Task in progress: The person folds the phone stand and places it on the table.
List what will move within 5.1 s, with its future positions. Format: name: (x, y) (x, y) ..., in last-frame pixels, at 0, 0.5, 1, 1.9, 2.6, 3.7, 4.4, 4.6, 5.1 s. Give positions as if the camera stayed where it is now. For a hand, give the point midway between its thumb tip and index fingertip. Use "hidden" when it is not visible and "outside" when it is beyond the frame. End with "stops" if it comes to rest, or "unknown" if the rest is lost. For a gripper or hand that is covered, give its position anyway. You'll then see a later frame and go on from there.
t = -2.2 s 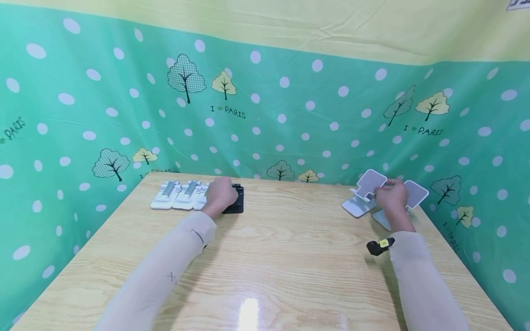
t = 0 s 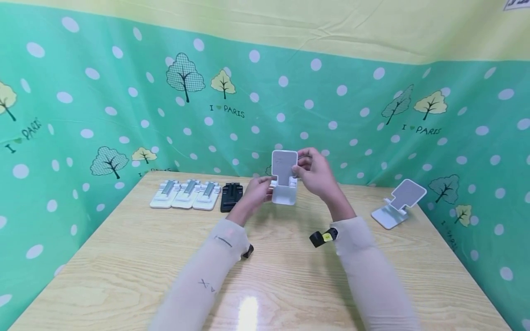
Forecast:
white folding phone stand: (284, 178) (280, 177) (280, 178) (276, 177) (273, 176) (274, 178) stops
left hand: (272, 179) (268, 181) (268, 183) (265, 183) (262, 183) (264, 184) stops
right hand: (293, 162) (289, 161) (290, 159) (283, 159) (277, 159) (280, 161) (282, 163) stops

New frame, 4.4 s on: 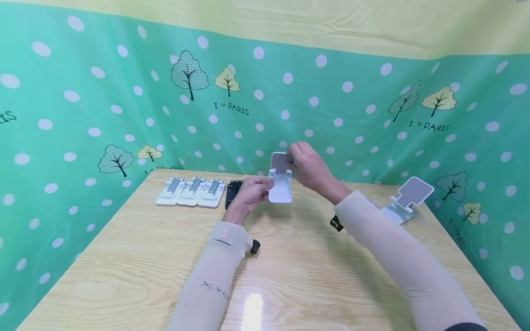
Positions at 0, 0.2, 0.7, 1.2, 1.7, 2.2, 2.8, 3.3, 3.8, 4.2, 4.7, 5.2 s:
white folding phone stand: (281, 177) (280, 178) (280, 179) (279, 180) (278, 180) (277, 181) (274, 182) (273, 180) (272, 179) (271, 178) (274, 181) (271, 190)
left hand: (272, 183) (272, 184) (271, 184) (270, 183) (270, 182) (268, 180) (265, 180) (262, 179) (262, 175) (262, 176) (264, 182) (261, 187)
right hand: (286, 161) (287, 162) (288, 163) (289, 166) (288, 168) (285, 172) (279, 181) (278, 187) (277, 191) (275, 192) (276, 197) (298, 199)

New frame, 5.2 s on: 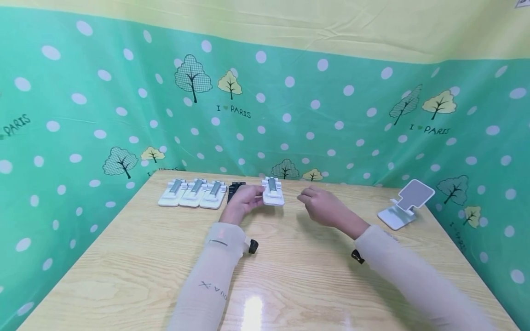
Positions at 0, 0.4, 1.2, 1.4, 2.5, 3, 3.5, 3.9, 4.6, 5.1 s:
white folding phone stand: (272, 191) (270, 196) (262, 198) (259, 197) (255, 196) (257, 200) (257, 199) (256, 199) (251, 195) (251, 195)
white folding phone stand: (407, 203) (407, 203) (407, 203) (407, 203) (404, 204) (401, 204) (390, 202) (378, 198) (350, 190) (326, 187)
left hand: (262, 189) (260, 191) (251, 193) (247, 194) (244, 190) (260, 198) (256, 200) (254, 200) (258, 191) (277, 188)
right hand: (299, 201) (329, 192) (396, 178) (416, 176) (426, 196) (426, 194) (413, 189) (398, 183) (368, 172) (341, 166)

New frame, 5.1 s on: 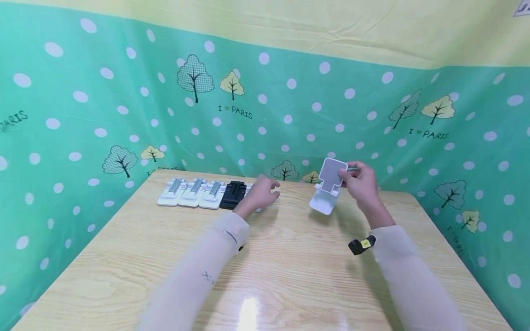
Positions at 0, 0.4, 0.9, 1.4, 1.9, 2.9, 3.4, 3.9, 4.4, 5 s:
white folding phone stand: (329, 187) (310, 180) (297, 178) (293, 183) (294, 180) (297, 180) (294, 181) (294, 180) (290, 182) (286, 183)
right hand: (341, 168) (321, 161) (306, 157) (302, 164) (303, 162) (307, 161) (304, 165) (303, 164) (296, 166) (291, 173)

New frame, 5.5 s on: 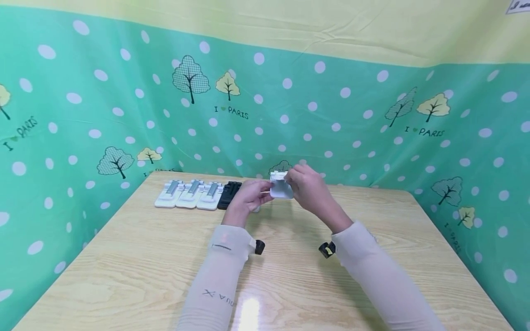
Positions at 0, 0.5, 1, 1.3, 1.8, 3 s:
white folding phone stand: (281, 184) (279, 182) (279, 181) (279, 182) (279, 187) (273, 199)
left hand: (271, 185) (268, 183) (268, 180) (268, 182) (270, 188) (261, 198)
right hand: (285, 183) (283, 191) (284, 192) (283, 196) (281, 203) (280, 209)

